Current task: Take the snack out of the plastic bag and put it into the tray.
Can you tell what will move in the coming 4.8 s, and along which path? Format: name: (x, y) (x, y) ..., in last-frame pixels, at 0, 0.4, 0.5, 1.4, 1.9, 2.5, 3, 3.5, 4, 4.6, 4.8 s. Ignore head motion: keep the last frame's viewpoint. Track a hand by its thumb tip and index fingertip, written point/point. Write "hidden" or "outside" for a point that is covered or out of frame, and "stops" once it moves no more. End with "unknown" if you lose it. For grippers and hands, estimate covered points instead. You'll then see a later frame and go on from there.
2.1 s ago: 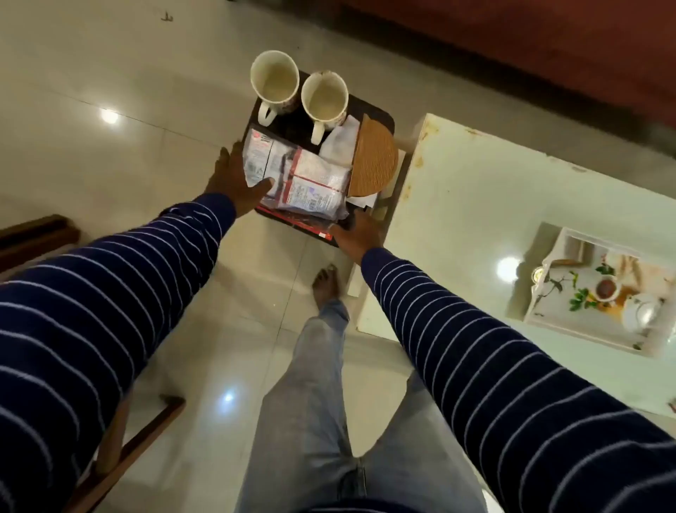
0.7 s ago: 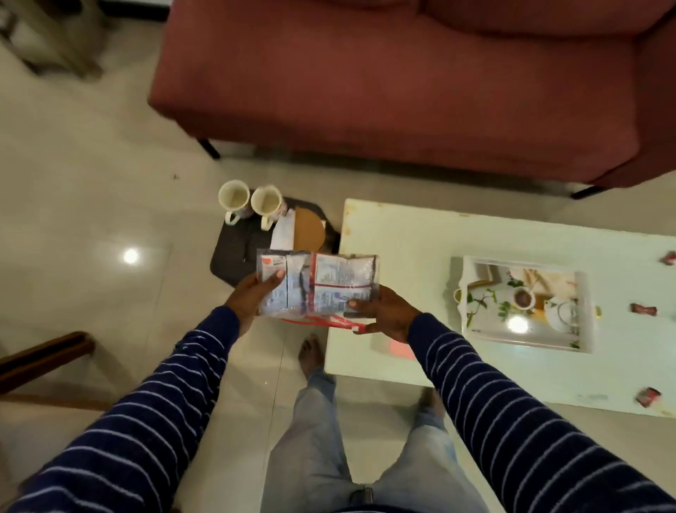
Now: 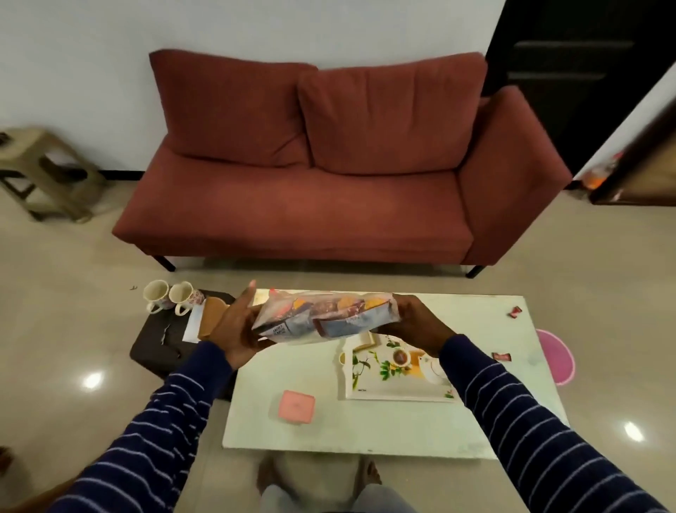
clear zip bag with red seal: (325, 315) (341, 289) (351, 280) (454, 286) (457, 290) (460, 301) (448, 265) (433, 276) (431, 226) (466, 295) (484, 299)
black salted peanuts packet: (285, 317) (307, 316) (318, 310) hidden hidden (498, 351) (489, 346) (478, 339) (488, 349) (500, 362) (521, 366)
left hand: (261, 283)/(289, 305) (292, 248)/(303, 258) (298, 238)/(313, 242) (440, 264)/(442, 264) (452, 263)/(434, 244) (415, 217)/(415, 206) (426, 199)/(429, 200) (385, 154)/(391, 153) (369, 135)/(371, 134) (401, 166)/(399, 178) (428, 192)/(381, 191)
right hand: (374, 326)/(370, 314) (394, 330)/(390, 302) (401, 326)/(399, 297) (445, 197)/(453, 217) (446, 254)/(425, 247) (436, 219)/(416, 200) (437, 197)/(425, 187) (493, 182)/(477, 184) (543, 202)/(545, 203) (455, 205)/(461, 219) (446, 224)/(462, 230)

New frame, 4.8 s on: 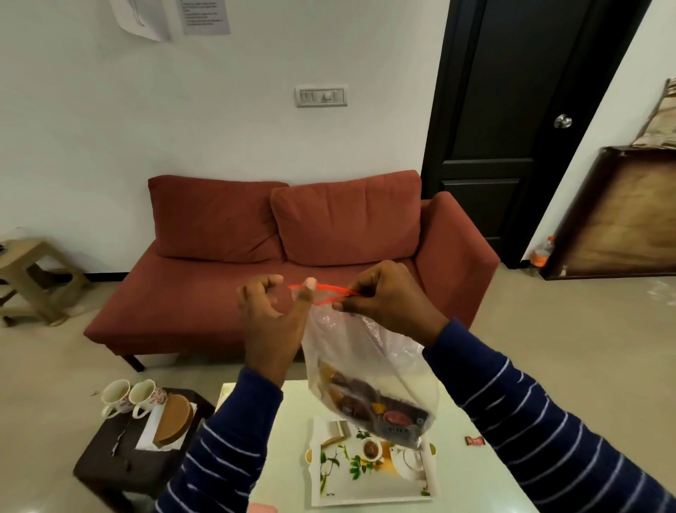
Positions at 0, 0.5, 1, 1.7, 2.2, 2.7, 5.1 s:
clear zip bag with red seal: (368, 365) (367, 367) (370, 386) (366, 404) (363, 412) (348, 437) (302, 446)
black salted peanuts packet: (398, 421) (375, 422) (388, 428) hidden hidden hidden hidden
left hand: (313, 285)/(289, 284) (317, 338)/(318, 312) (321, 349)/(335, 346) (343, 369)/(352, 359) (352, 410)/(362, 391) (305, 416)/(315, 398) (283, 477)/(285, 457)
right hand: (334, 307)/(347, 311) (352, 305)/(379, 314) (341, 319)/(360, 325) (348, 394)/(344, 393) unknown

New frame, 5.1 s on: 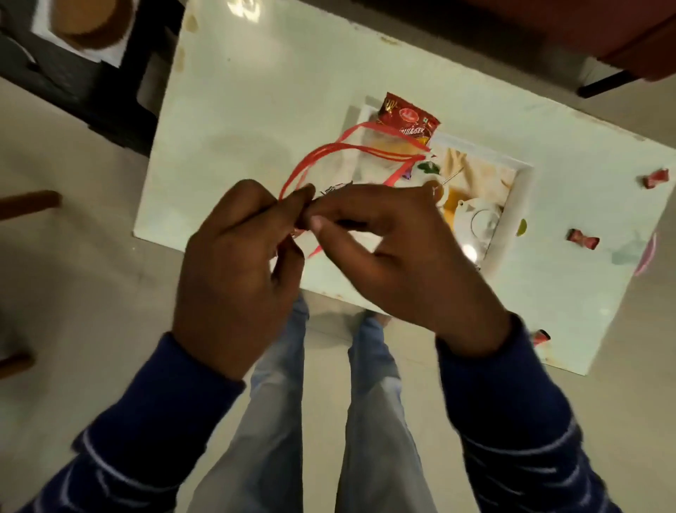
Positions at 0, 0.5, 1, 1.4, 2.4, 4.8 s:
clear zip bag with red seal: (343, 180) (363, 213) (381, 244) (345, 224) (355, 268) (343, 254)
red and yellow aloo bhujia packet: hidden hidden hidden (431, 235) (386, 187) (376, 173)
black salted peanuts packet: hidden hidden hidden (347, 245) (340, 243) (440, 178)

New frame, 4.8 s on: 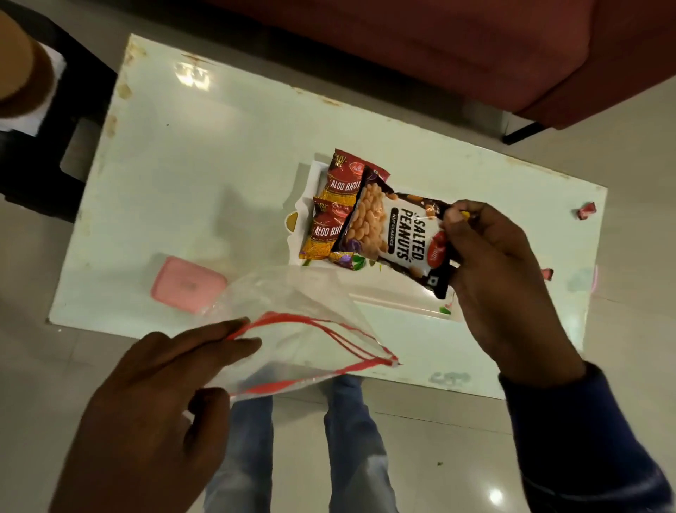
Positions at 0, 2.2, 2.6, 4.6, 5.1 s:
clear zip bag with red seal: (301, 333) (352, 332) (383, 383) (578, 265) (578, 265)
black salted peanuts packet: (399, 233) hidden (327, 260) stops
left hand: (199, 379)/(255, 334) (431, 364)/(422, 233) (489, 284)/(512, 300) unknown
right hand: (448, 211)/(436, 221) (520, 334)/(498, 348) (622, 383)/(645, 412) unknown

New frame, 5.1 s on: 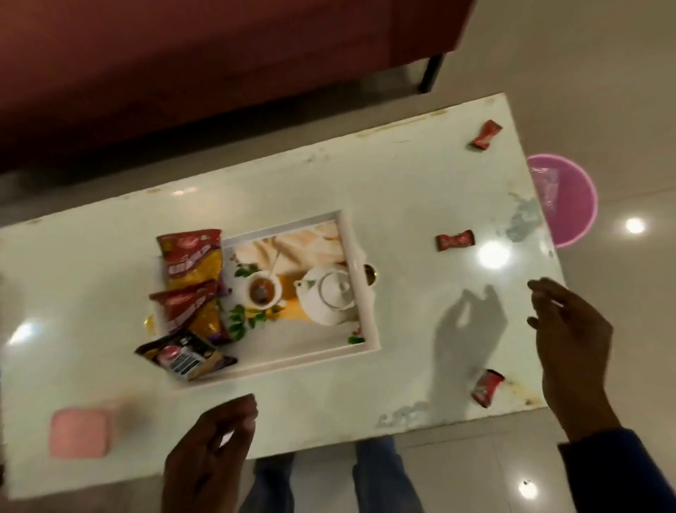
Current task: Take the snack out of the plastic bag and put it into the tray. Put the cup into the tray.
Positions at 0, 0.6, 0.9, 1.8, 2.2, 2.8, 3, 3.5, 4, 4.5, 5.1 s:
white mug with red pattern: hidden outside outside outside outside outside outside outside outside (219, 285) (306, 250)

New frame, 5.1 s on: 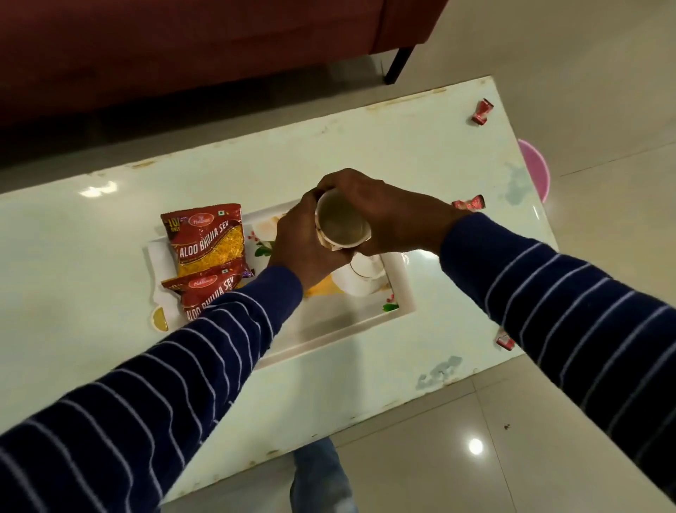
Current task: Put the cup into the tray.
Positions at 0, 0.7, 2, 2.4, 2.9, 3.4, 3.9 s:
white mug with red pattern: (342, 219) (356, 208) hidden hidden hidden (363, 208) (363, 208)
white mug with red pattern: outside outside outside outside outside outside (193, 267)
left hand: (364, 251)/(332, 193) (370, 240)/(336, 186) outside outside outside outside (195, 349)/(156, 224)
right hand: (349, 255)/(323, 192) (358, 238)/(350, 150) outside outside outside outside (262, 275)/(279, 284)

